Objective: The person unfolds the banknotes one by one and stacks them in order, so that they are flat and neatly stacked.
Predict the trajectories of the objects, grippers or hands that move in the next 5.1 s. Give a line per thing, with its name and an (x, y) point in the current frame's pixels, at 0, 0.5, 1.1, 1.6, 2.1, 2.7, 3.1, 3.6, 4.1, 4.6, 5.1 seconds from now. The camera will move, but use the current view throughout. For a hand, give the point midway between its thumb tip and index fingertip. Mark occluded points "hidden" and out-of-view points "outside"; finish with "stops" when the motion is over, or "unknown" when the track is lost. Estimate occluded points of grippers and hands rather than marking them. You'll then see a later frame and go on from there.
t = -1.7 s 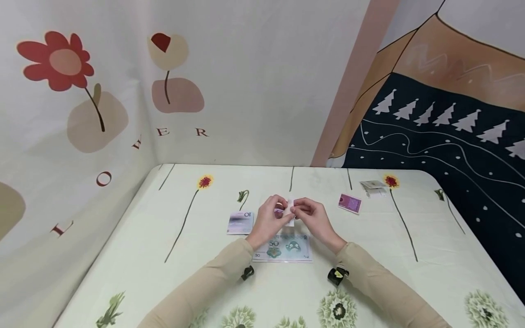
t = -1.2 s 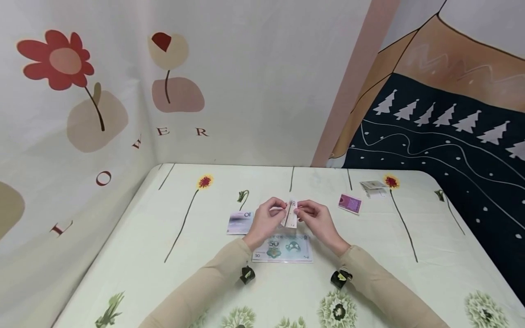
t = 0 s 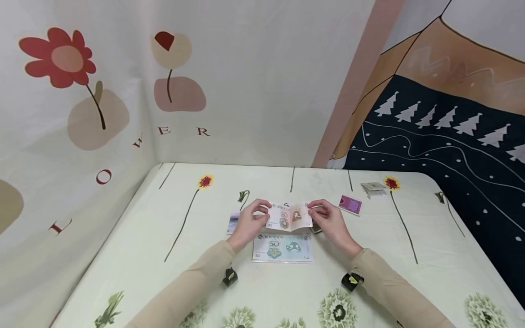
pink 20 banknote: (290, 217) (290, 215) (289, 215) (285, 223) (285, 236) (282, 245) (282, 246) (283, 246) (283, 247) (283, 247) (280, 250)
left hand: (262, 212) (256, 214) (256, 214) (252, 220) (252, 234) (249, 243) stops
right hand: (302, 209) (307, 209) (306, 211) (302, 219) (300, 232) (296, 243) stops

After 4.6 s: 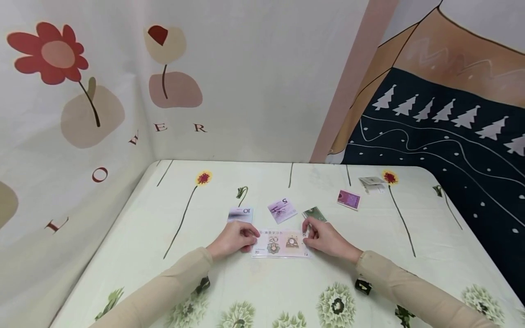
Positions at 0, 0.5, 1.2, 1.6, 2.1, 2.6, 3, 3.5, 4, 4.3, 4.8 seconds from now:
blue 10 banknote: (240, 216) (240, 216) (240, 216) (240, 216) (237, 222) (238, 222) (240, 222) (244, 214) (251, 210) (251, 206) (263, 197)
left hand: (250, 241) (250, 238) (233, 221) (221, 216) (219, 216) (220, 216) (223, 217) (225, 208) (231, 204) (231, 198) (241, 195)
right hand: (297, 238) (297, 237) (277, 230) (258, 227) (240, 221) (240, 223) (240, 223) (244, 216) (253, 212) (254, 208) (260, 200)

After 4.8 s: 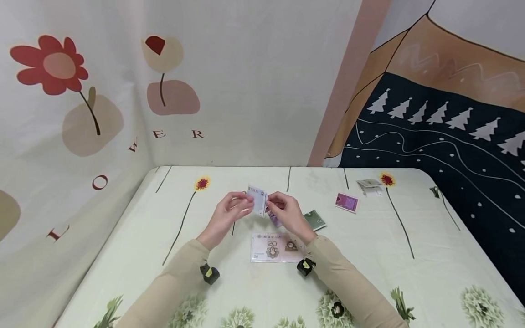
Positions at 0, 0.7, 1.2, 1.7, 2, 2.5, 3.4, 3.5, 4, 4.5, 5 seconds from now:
blue 10 banknote: (256, 200) (267, 203) (274, 206) (278, 208) (278, 206) (279, 208) (282, 229) (282, 231) (282, 240) (280, 245) (281, 245)
left hand: (240, 200) (254, 202) (257, 204) (254, 204) (250, 204) (248, 207) (250, 228) (251, 230) (251, 238) (249, 243) (250, 244)
right hand: (258, 204) (266, 200) (277, 199) (288, 203) (292, 203) (295, 204) (296, 226) (297, 227) (297, 238) (296, 243) (296, 243)

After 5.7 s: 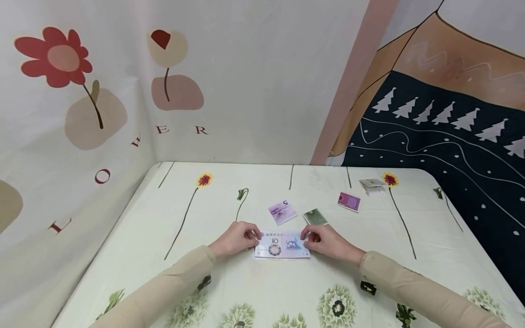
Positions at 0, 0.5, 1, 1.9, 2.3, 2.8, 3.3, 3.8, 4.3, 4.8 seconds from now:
purple 5 banknote: (283, 212) (283, 212) (283, 212) (283, 212) (283, 212) (283, 213) (282, 213) (283, 215) (284, 210) (280, 201)
left hand: (252, 242) (252, 242) (258, 234) (259, 215) (259, 210) (264, 207) (267, 204) (273, 205) (273, 201) (267, 196)
right hand: (296, 244) (297, 244) (297, 236) (289, 210) (286, 206) (284, 208) (284, 209) (284, 209) (286, 203) (289, 196)

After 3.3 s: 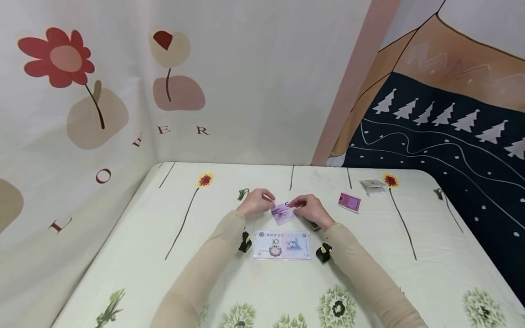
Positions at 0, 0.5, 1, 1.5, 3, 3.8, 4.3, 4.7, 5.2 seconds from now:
purple 5 banknote: (283, 213) (284, 215) (284, 210) (281, 201) (288, 203) (290, 205) stops
left hand: (267, 204) (274, 205) (274, 201) (268, 196) (282, 201) (279, 199) (279, 202) (274, 204) (269, 206)
right hand: (285, 209) (285, 210) (287, 203) (289, 197) (283, 205) (286, 204) (286, 205) (288, 203) (293, 206)

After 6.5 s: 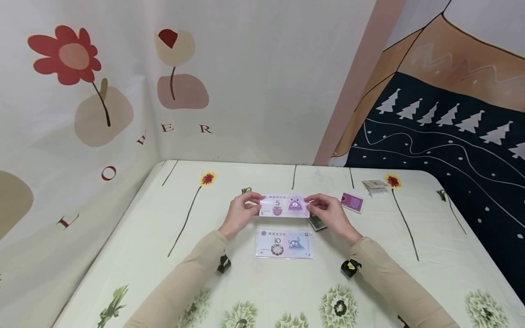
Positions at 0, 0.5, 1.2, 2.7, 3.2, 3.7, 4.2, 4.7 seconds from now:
purple 5 banknote: (285, 206) (284, 216) (285, 231) (285, 242) stops
left hand: (254, 203) (253, 214) (255, 228) (255, 240) (255, 242) (254, 242) (257, 237) (265, 224)
right hand: (300, 205) (299, 215) (301, 229) (298, 241) (298, 241) (297, 242) (301, 235) (321, 219)

